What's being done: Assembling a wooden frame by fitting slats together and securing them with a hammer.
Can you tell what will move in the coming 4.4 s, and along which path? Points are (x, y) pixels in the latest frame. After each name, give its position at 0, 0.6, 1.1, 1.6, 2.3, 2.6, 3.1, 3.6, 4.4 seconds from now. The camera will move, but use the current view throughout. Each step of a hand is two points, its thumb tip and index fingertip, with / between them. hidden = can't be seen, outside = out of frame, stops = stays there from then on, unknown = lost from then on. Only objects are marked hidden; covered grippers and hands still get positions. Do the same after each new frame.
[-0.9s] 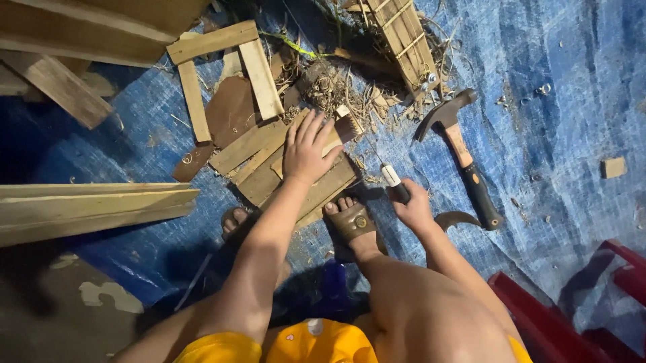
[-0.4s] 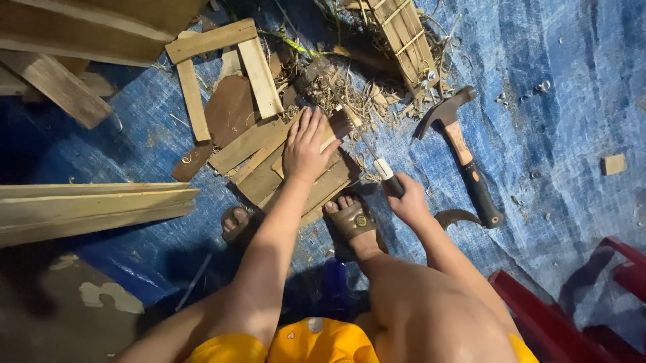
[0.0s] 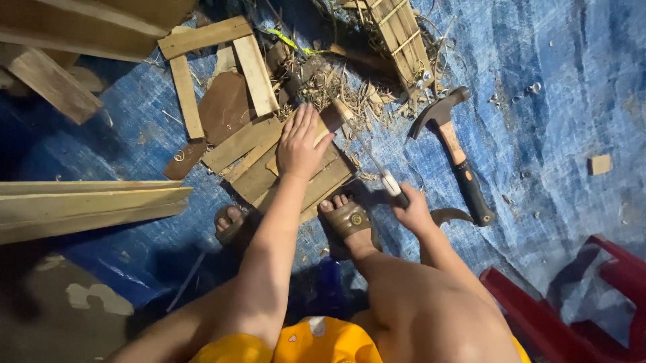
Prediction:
small hand saw with black and white handle: (387, 178) (395, 172) (401, 184) (386, 169) (388, 166) (384, 167) (388, 167) (381, 163) (386, 168)
right hand: (392, 200)/(392, 192) (404, 197)/(404, 186) (407, 211)/(410, 201) (394, 192)/(394, 187) (397, 188)/(397, 185) (393, 193)/(394, 187) (395, 194)/(395, 188) (387, 187)/(389, 181) (396, 191)/(398, 182)

